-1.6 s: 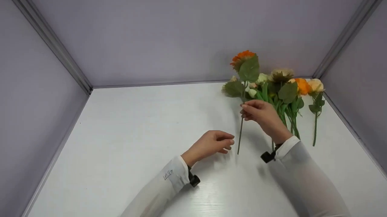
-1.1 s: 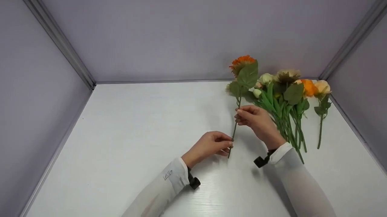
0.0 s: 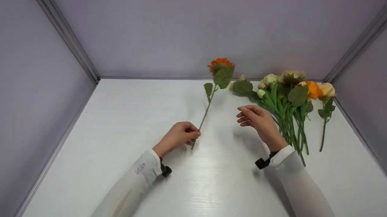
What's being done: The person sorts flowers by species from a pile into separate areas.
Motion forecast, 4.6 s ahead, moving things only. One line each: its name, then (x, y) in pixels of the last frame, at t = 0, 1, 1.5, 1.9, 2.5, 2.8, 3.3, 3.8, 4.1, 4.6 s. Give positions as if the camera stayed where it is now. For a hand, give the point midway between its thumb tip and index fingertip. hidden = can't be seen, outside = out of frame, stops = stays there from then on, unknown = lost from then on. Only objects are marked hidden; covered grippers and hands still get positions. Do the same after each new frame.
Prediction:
orange sunflower: (213, 92) (117, 100) (113, 103) stops
peach rose: (326, 111) (326, 111) (326, 111) (326, 111) (326, 111) (326, 111) (326, 111) (327, 113) (335, 112) (307, 85)
left hand: (200, 133) (112, 131) (112, 129) (111, 130) (171, 110) (220, 122) unknown
right hand: (239, 108) (239, 109) (239, 110) (239, 109) (243, 109) (266, 105) (326, 121) (324, 133) (329, 130) (304, 104)

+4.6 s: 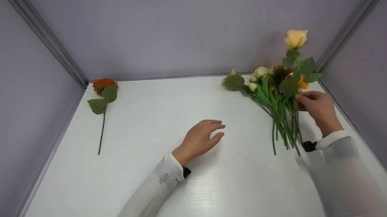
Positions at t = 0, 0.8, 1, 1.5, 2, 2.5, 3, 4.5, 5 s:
peach rose: (297, 75) (208, 99) (203, 102) (200, 105) (186, 100) (155, 106) (146, 105) (141, 106) (141, 106)
left hand: (224, 129) (201, 107) (201, 106) (203, 109) (186, 101) (155, 105) (145, 107) (214, 115) (229, 132)
right hand: (295, 95) (216, 124) (214, 128) (211, 131) (215, 124) (216, 123) (218, 122) (248, 106) (297, 108)

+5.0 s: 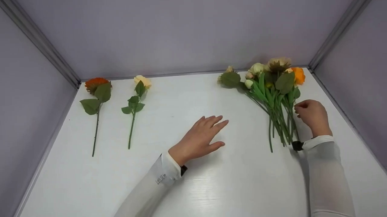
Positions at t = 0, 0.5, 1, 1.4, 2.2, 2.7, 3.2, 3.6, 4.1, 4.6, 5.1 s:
white tulip with two leaves: hidden hidden (296, 94) (302, 90) (309, 87) (309, 86) (308, 81) (258, 76) (204, 100) (199, 102) (193, 99)
right hand: (293, 105) (292, 112) (307, 108) (310, 103) (318, 100) (318, 98) (309, 92) (257, 94) (209, 120) (204, 129) (200, 136)

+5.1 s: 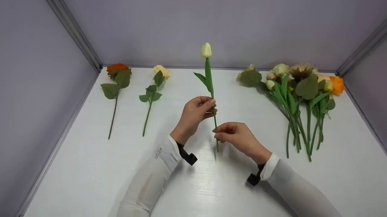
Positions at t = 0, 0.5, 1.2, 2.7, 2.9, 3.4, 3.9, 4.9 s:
white tulip with two leaves: (212, 95) (202, 88) (201, 98) (204, 94) stops
beige sunflower: (304, 92) (304, 92) (304, 92) (304, 92) (304, 92) (304, 92) (308, 92) (287, 80)
left hand: (215, 101) (203, 92) (201, 100) (216, 109) unknown
right hand: (215, 133) (228, 115) (243, 106) (275, 97) (297, 100) (296, 117) (306, 119) (283, 101)

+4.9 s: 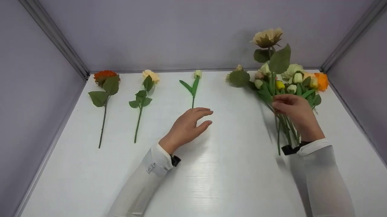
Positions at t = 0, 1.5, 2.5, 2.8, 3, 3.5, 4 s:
beige sunflower: (273, 80) (196, 88) (108, 92) (111, 96) (110, 96) (114, 96) (114, 96)
left hand: (213, 117) (202, 98) (108, 101) (109, 103) (109, 104) (114, 89) (205, 109)
right hand: (272, 100) (218, 124) (221, 120) (222, 120) (222, 120) (225, 118) (260, 106)

